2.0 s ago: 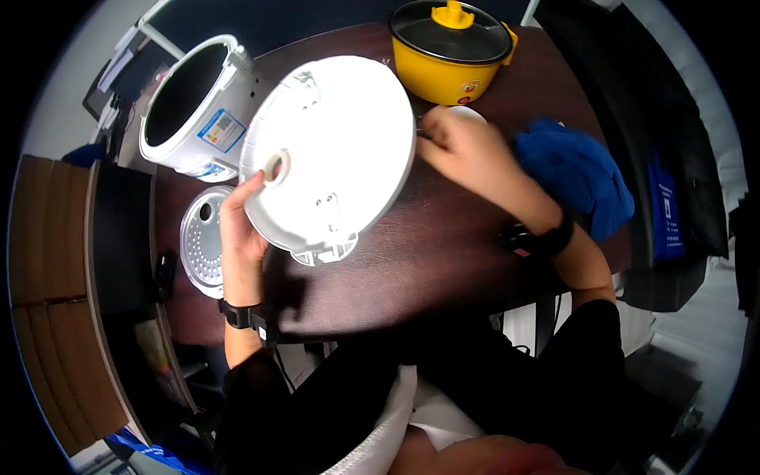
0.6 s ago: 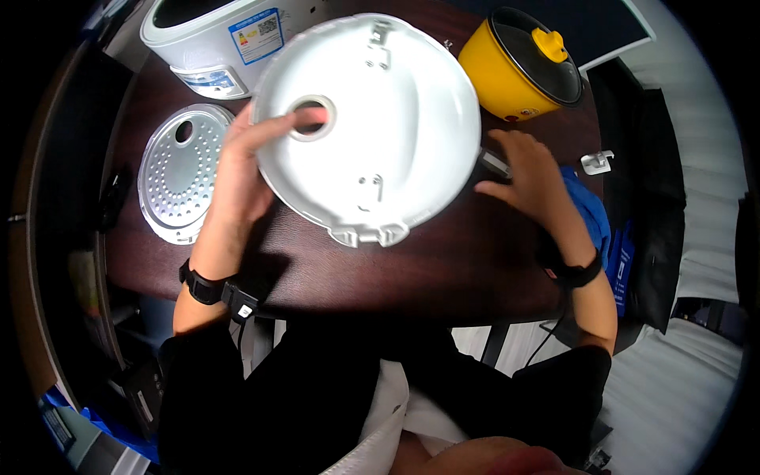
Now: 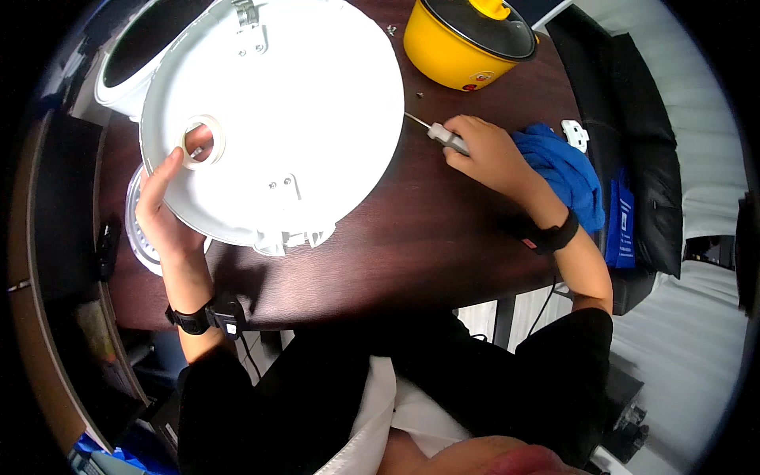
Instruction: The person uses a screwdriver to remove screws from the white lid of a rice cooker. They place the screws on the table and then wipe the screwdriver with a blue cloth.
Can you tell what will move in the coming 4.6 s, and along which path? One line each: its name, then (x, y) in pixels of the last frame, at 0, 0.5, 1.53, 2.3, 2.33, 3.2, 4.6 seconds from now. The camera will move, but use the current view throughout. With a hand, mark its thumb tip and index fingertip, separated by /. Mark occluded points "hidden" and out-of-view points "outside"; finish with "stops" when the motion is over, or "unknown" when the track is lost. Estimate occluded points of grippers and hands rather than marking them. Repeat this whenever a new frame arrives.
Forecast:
white rice cooker lid: (273, 121) (247, 121) (341, 156) (337, 167) (335, 165) (326, 154) (308, 149)
gray-handled screwdriver: (439, 133) (460, 131) (513, 127) (457, 161) (456, 163) (428, 146) (405, 154)
small metal screw: hidden hidden (347, 109) (347, 109) (347, 109) (331, 102) (315, 93)
left hand: (171, 152)/(194, 127) (140, 176)/(163, 146) (273, 156)/(283, 125) (262, 152)/(301, 147) (261, 153)/(299, 146) (265, 177)/(272, 106) (259, 195)/(250, 102)
right hand: (450, 150)/(448, 132) (354, 141)/(360, 113) (504, 137)/(497, 126) (459, 174)/(455, 153) (458, 175)/(454, 154) (426, 157)/(421, 142) (388, 173)/(402, 177)

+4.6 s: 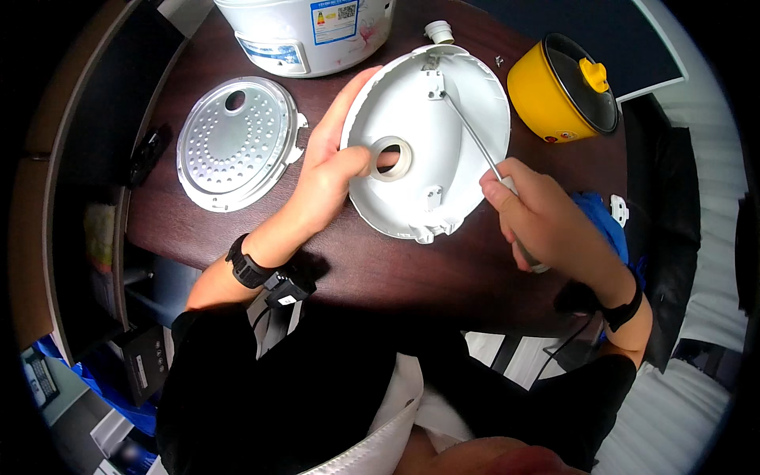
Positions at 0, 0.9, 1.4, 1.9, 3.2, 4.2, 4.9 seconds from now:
white rice cooker lid: (425, 141) (421, 124) (413, 121) (409, 124) (407, 149) (421, 137) (417, 134)
gray-handled screwdriver: (502, 182) (495, 181) (500, 124) (483, 171) (517, 149) (507, 185) (510, 183)
small metal screw: (442, 94) (435, 78) (424, 73) (422, 75) hidden (437, 91) (438, 86)
left hand: (365, 163)/(380, 73) (360, 161)/(366, 64) (341, 154)/(360, 62) (344, 151)/(352, 59) (372, 152)/(379, 61) (352, 169)/(367, 68) (359, 176)/(375, 65)
right hand: (486, 192)/(489, 199) (483, 162)/(474, 190) (502, 145)/(507, 133) (472, 154)/(466, 185) (513, 141)/(513, 166) (513, 174)/(496, 196) (514, 169)/(501, 197)

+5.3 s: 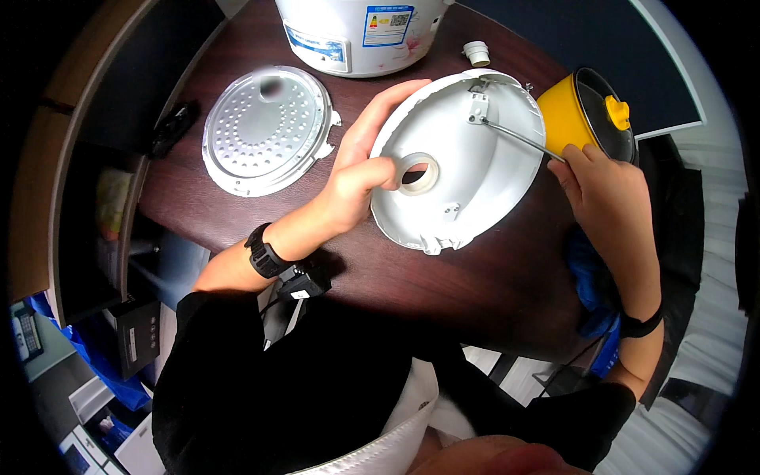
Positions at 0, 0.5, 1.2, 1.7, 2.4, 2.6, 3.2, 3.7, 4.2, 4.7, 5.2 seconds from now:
gray-handled screwdriver: (556, 158) (554, 227) (549, 207) (552, 204) (544, 203) (540, 200) (557, 170) (567, 163) (552, 203) (548, 198) (548, 198)
small metal screw: (483, 120) (476, 114) (476, 114) (474, 114) (470, 114) (468, 114) (462, 115) (465, 111) stops
left hand: (392, 175)/(427, 83) (390, 169)/(421, 83) (392, 166)/(424, 80) (392, 165)/(421, 81) (395, 165)/(420, 77) (395, 168)/(420, 76) (390, 160)/(416, 77) stops
right hand: (557, 169)/(569, 166) (556, 248)/(553, 201) (573, 227)/(555, 203) (580, 224)/(564, 202) (574, 219)/(558, 202) (567, 220)/(552, 208) (581, 188)/(574, 164) (587, 192)/(582, 163) (585, 209)/(568, 196) (578, 210)/(562, 194) (578, 209)/(563, 194)

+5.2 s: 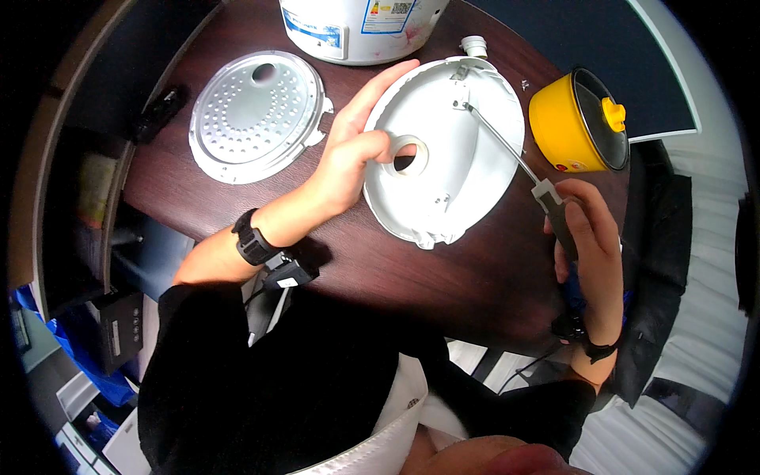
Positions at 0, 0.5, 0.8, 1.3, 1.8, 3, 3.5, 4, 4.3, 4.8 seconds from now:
gray-handled screwdriver: (544, 192) (541, 187) (543, 195) (542, 195) (556, 173) (538, 232) (510, 233) stops
right hand: (571, 205)/(557, 190) (568, 199)/(548, 185) (570, 208)/(550, 194) (565, 212)/(552, 201) (561, 199)/(566, 177) (539, 246)/(548, 230) (470, 124)/(482, 119) (454, 106)/(462, 101) (463, 117)/(468, 103) (464, 116)/(475, 107)

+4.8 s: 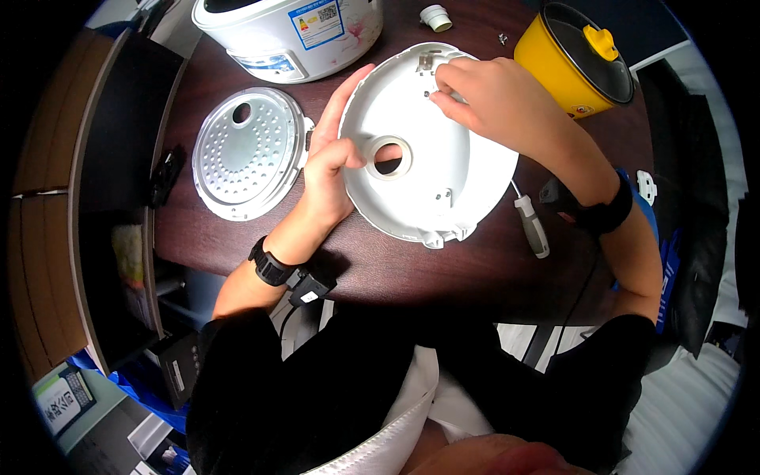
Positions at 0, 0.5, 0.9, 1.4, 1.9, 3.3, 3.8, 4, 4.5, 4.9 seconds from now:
gray-handled screwdriver: (522, 205) (522, 205) (522, 205) (522, 205) (522, 205) (524, 205) (579, 190) (538, 195) (507, 170) (522, 164)
small metal screw: (438, 93) (438, 93) (523, 103) (543, 147) (530, 154) (530, 154) (530, 154) (530, 154) (530, 154) hidden
small metal screw: (526, 112) (526, 112) (526, 112) (526, 112) (529, 112) (483, 65) stops
left hand: (357, 160)/(373, 70) (357, 162)/(373, 70) (350, 153)/(362, 66) (345, 146)/(353, 68) (347, 147)/(355, 64) (348, 147)/(358, 67) (366, 141)/(370, 69) (361, 151)/(369, 68) (360, 144)/(361, 67) (356, 155)/(359, 67)
right hand: (439, 95)/(447, 83) (440, 94)/(444, 83) (529, 110)/(532, 107) (546, 153)/(546, 146) (529, 117)/(537, 108) (530, 217)/(549, 217) (589, 212)/(574, 202) (555, 214)/(530, 208) (513, 197)/(514, 178) (530, 195)/(537, 164)

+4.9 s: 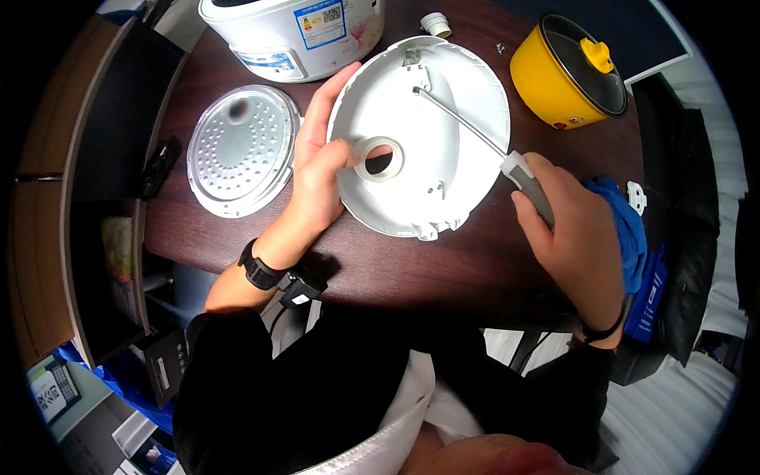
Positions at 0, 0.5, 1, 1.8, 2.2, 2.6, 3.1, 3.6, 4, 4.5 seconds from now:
white rice cooker lid: (418, 137) (425, 144) (420, 144) (419, 143) (412, 147) (413, 153) (413, 149) (402, 154) (405, 151) (394, 142)
gray-handled screwdriver: (514, 165) (549, 105) (524, 164) (529, 159) (511, 157) (522, 167) (520, 179) (512, 157) (519, 154) (507, 180)
left hand: (351, 153)/(359, 67) (353, 158)/(365, 72) (354, 164)/(365, 72) (354, 153)/(379, 88) (347, 131)/(373, 90) (342, 121)/(384, 90) (342, 131)/(380, 88) (340, 139)/(365, 101) (339, 133)/(373, 86) (317, 140)/(368, 69)
right hand: (521, 197)/(529, 167) (573, 127)/(556, 91) (547, 198)/(549, 179) (538, 186)/(547, 181) (518, 169)/(519, 175) (525, 173)/(520, 176) (527, 192)/(522, 180) (522, 184)/(521, 149) (517, 172)/(512, 138) (504, 186)/(512, 194)

